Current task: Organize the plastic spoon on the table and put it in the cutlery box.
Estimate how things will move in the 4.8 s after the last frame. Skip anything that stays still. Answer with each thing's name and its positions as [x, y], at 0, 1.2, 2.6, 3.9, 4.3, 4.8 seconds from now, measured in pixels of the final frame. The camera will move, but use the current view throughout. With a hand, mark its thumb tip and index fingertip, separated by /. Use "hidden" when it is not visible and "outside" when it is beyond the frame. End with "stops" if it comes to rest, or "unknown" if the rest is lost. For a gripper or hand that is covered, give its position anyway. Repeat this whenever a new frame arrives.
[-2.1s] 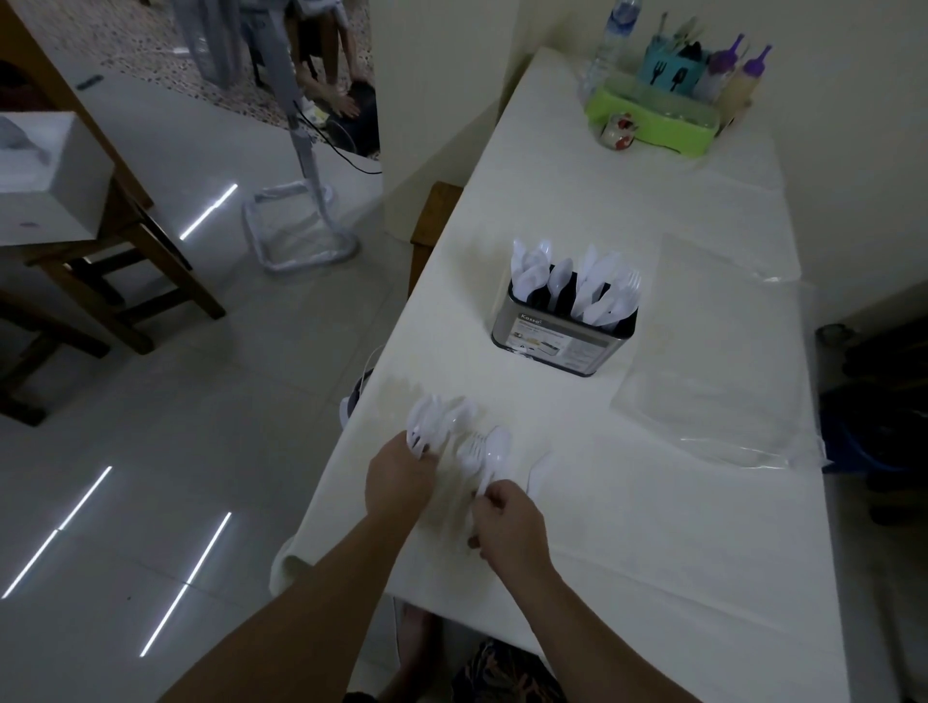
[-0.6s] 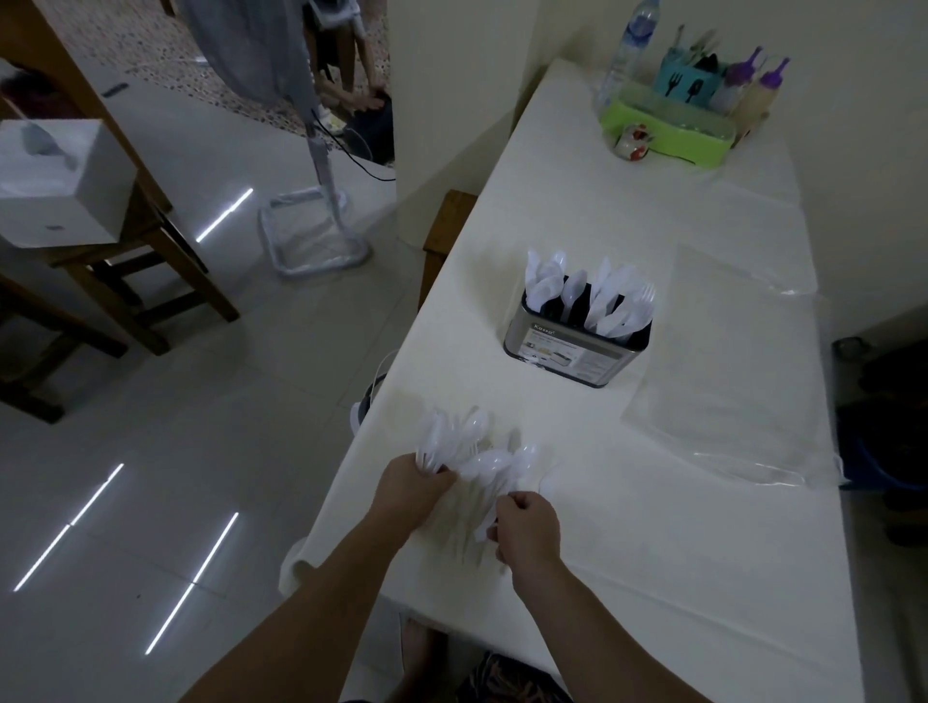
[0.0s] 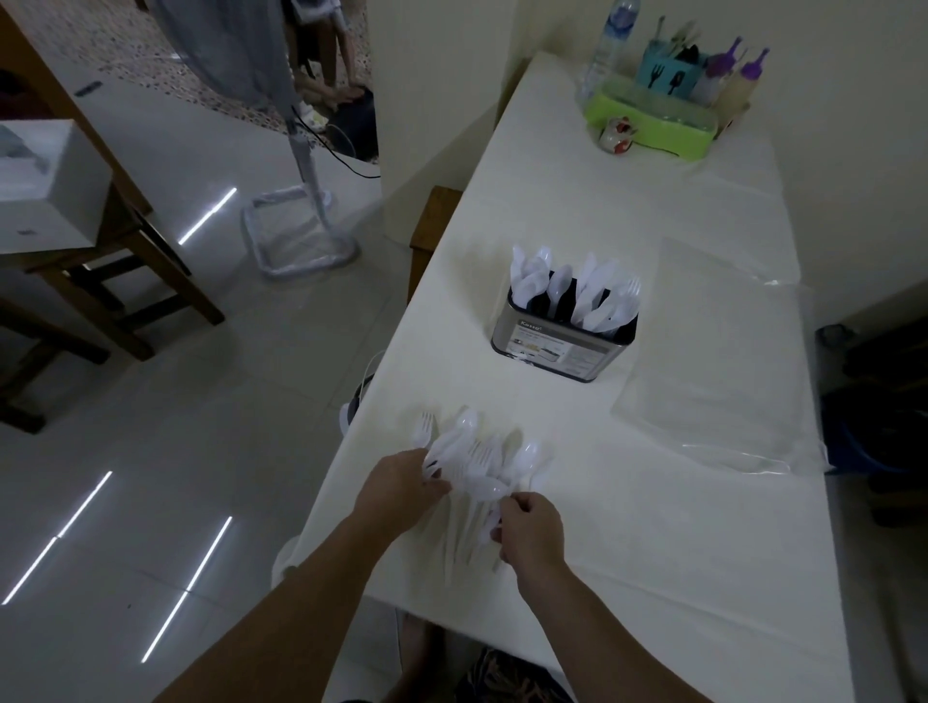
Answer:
bunch of white plastic spoons: [451, 449] [375, 425] [477, 401] [473, 336] [460, 345] [470, 337]
left hand: [448, 479]/[438, 468] [398, 443]/[404, 455] [486, 420]/[483, 444] [497, 356]/[507, 362] [485, 366]/[493, 383] [495, 359]/[491, 378]
right hand: [508, 510]/[497, 518] [466, 424]/[473, 422] [521, 367]/[509, 376] [668, 227]/[654, 230] [609, 240]/[597, 239] [573, 274]/[576, 266]

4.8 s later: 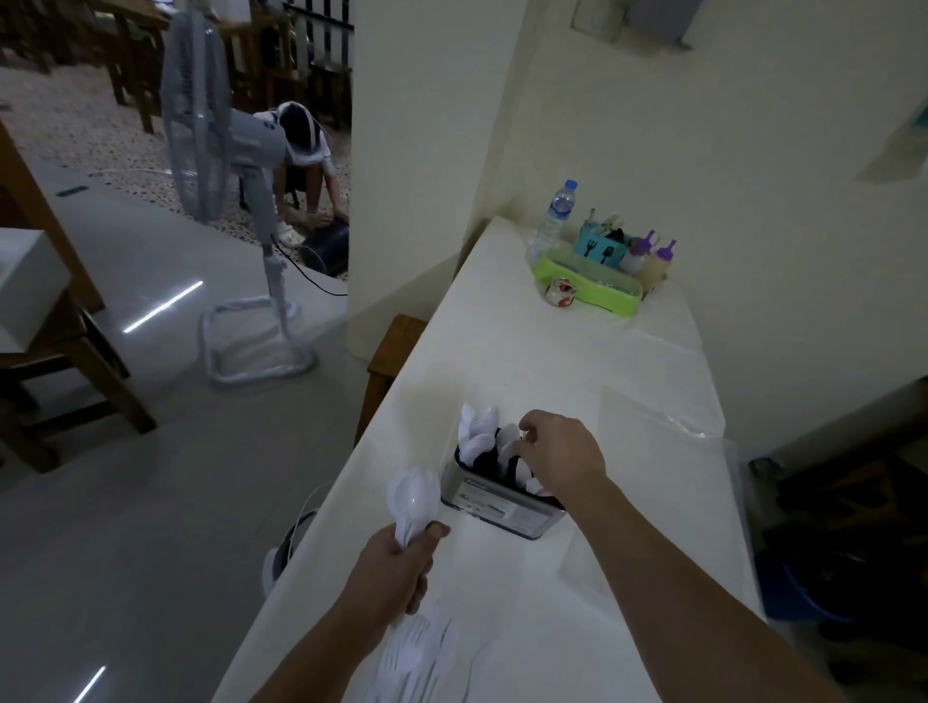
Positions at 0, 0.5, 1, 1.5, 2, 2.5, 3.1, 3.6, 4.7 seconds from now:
bunch of white plastic spoons: [413, 502] [445, 494] [453, 499] [411, 517] [415, 498] [444, 488] [472, 514] [485, 517] [538, 446]
left hand: [437, 531]/[432, 547] [474, 524]/[493, 528] [479, 525]/[493, 539] [431, 537]/[447, 558] [436, 519]/[450, 537] [441, 516]/[455, 531] [475, 532]/[474, 555] [468, 532]/[480, 557] [474, 520]/[484, 478]
right hand: [517, 438]/[521, 428] [456, 479]/[463, 472] [501, 493]/[479, 481] [595, 388]/[581, 383] [528, 427]/[518, 435] [509, 451]/[515, 433] [464, 497]/[481, 509] [487, 507]/[480, 503] [561, 408]/[547, 403]

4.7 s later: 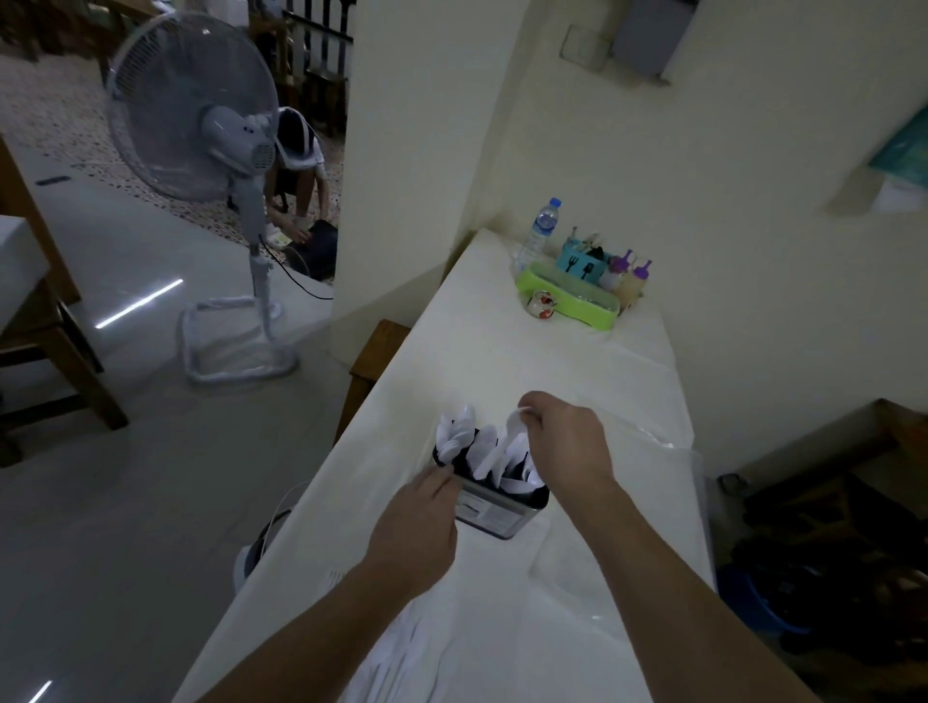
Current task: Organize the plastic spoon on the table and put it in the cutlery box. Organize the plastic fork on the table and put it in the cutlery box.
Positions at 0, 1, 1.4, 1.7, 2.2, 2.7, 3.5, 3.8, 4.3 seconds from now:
bunch of white plastic spoons: [512, 444] [485, 454] [483, 454] [485, 457] hidden hidden hidden hidden hidden
bunch of white plastic knives: hidden hidden hidden [401, 675] [401, 675] [401, 675] [415, 659] [409, 656] [422, 650]
left hand: [448, 514]/[460, 475] [449, 505]/[461, 464] [446, 511]/[462, 470] [420, 508]/[443, 480] [374, 625]/[366, 617] [388, 687]/[375, 701] [380, 681]/[368, 694] [382, 691]/[368, 700] [397, 696]/[409, 692]
right hand: [535, 409]/[522, 404] [504, 450]/[493, 443] [500, 450]/[494, 437] [510, 452]/[505, 430] [457, 632]/[466, 630] outside [398, 694]/outside outside [415, 701]/[400, 696]

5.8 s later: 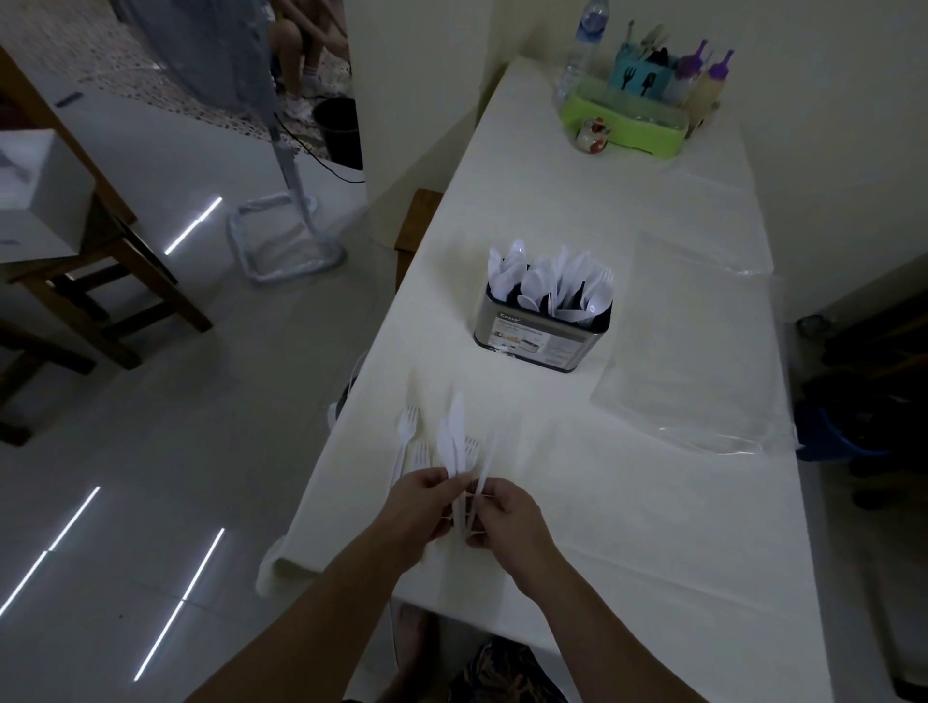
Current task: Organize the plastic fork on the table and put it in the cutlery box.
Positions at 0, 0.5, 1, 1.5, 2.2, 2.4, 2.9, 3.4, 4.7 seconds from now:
bunch of white plastic knives: [454, 439] [376, 442] [316, 428] [433, 458] [540, 388] [588, 342] [642, 254] [624, 231] [580, 257]
left hand: [469, 477]/[476, 493] [388, 465]/[404, 475] [362, 451]/[373, 465] [453, 473]/[451, 495] [536, 415]/[522, 427] [574, 379]/[562, 386] [555, 326]/[565, 322] [547, 337]/[560, 297] [525, 340]/[541, 315]
right hand: [478, 493]/[460, 491] [396, 498]/[392, 501] [437, 556]/[425, 517] [459, 413]/[485, 386] [528, 409]/[535, 402] [559, 376]/[569, 378] [652, 286]/[652, 282] [651, 237]/[641, 241] [583, 292]/[589, 279]

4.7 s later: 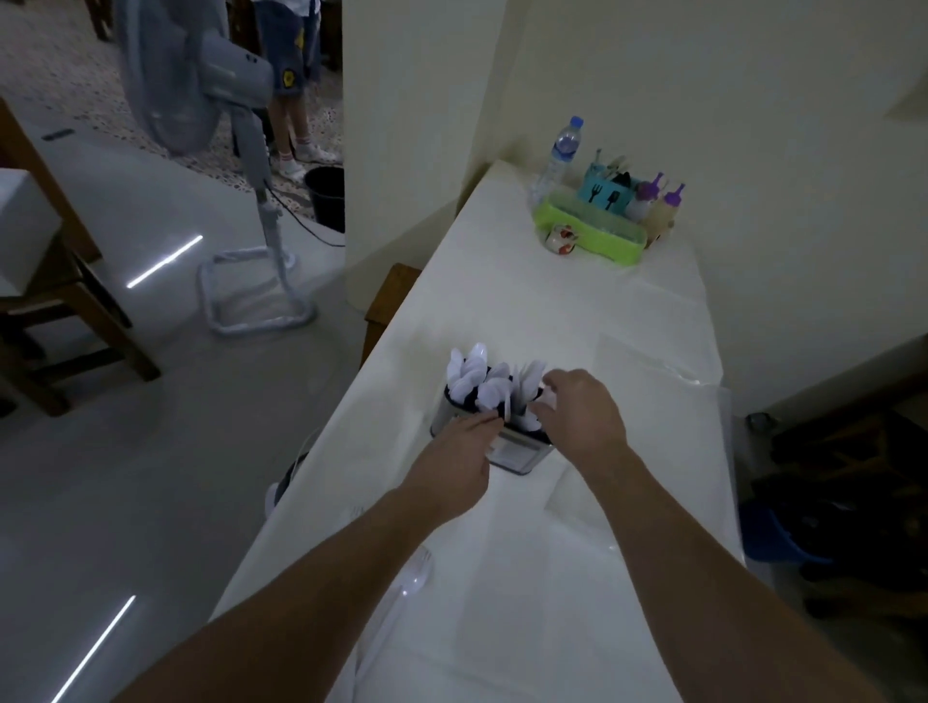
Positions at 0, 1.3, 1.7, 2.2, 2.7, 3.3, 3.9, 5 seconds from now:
bunch of white plastic forks: [412, 575] [407, 572] [401, 563] [409, 564] [424, 531] [326, 508] [329, 531] [431, 506]
left hand: [479, 450]/[497, 424] [332, 595]/[309, 599] [325, 589]/[309, 595] [344, 562]/[341, 578] [404, 561]/[417, 567] [310, 519]/[314, 555] [302, 547]/[311, 571] [423, 511]/[419, 543]
right hand: [540, 404]/[547, 390] [374, 590]/[383, 626] [378, 599]/[383, 613] [390, 592]/[391, 610] [416, 565]/[419, 564] [342, 610]/[348, 625] [343, 550]/[328, 568] [431, 503]/[427, 528]

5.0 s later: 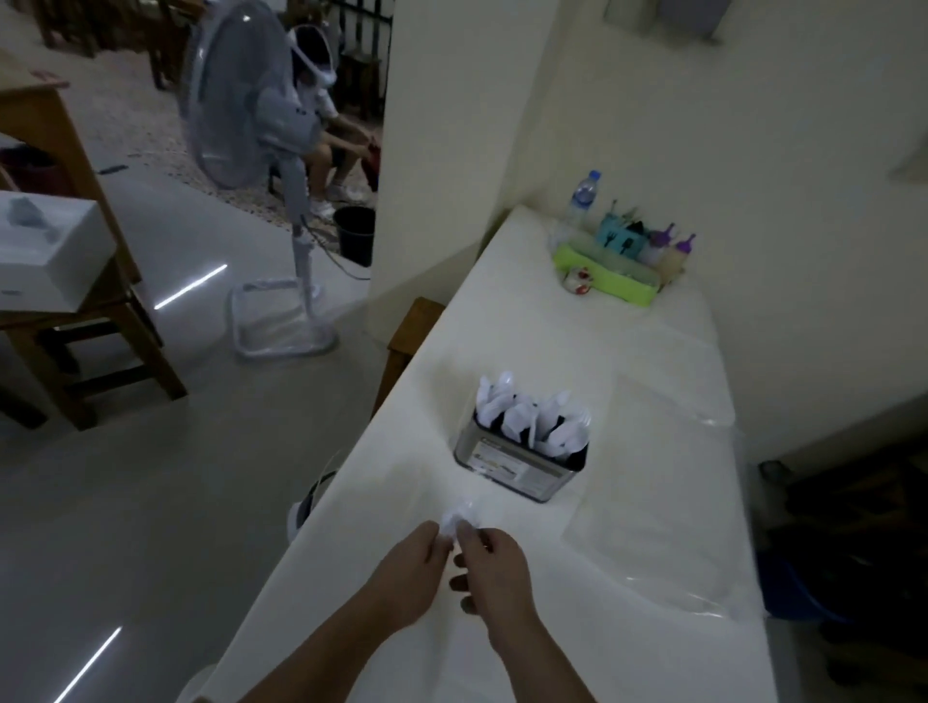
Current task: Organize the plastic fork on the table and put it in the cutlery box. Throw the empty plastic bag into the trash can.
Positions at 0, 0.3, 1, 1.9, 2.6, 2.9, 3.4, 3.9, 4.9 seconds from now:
bunch of white plastic forks: [458, 525] [540, 509] [609, 461] [648, 429] [600, 436] [582, 439] [575, 431] [576, 439] [576, 439]
left hand: [451, 529]/[447, 560] [522, 540]/[508, 535] [600, 485]/[580, 474] [609, 461]/[599, 426] [583, 444]/[568, 459] [577, 450]/[579, 436] [571, 450]/[579, 436] [565, 493]/[564, 498] [625, 522]/[636, 502]
right hand: [459, 521]/[454, 546] [529, 501]/[533, 519] [634, 446]/[624, 445] [667, 405]/[660, 409] [614, 419]/[609, 414] [588, 434]/[588, 424] [574, 442]/[587, 440] [618, 502]/[636, 484] [773, 629]/[773, 569]

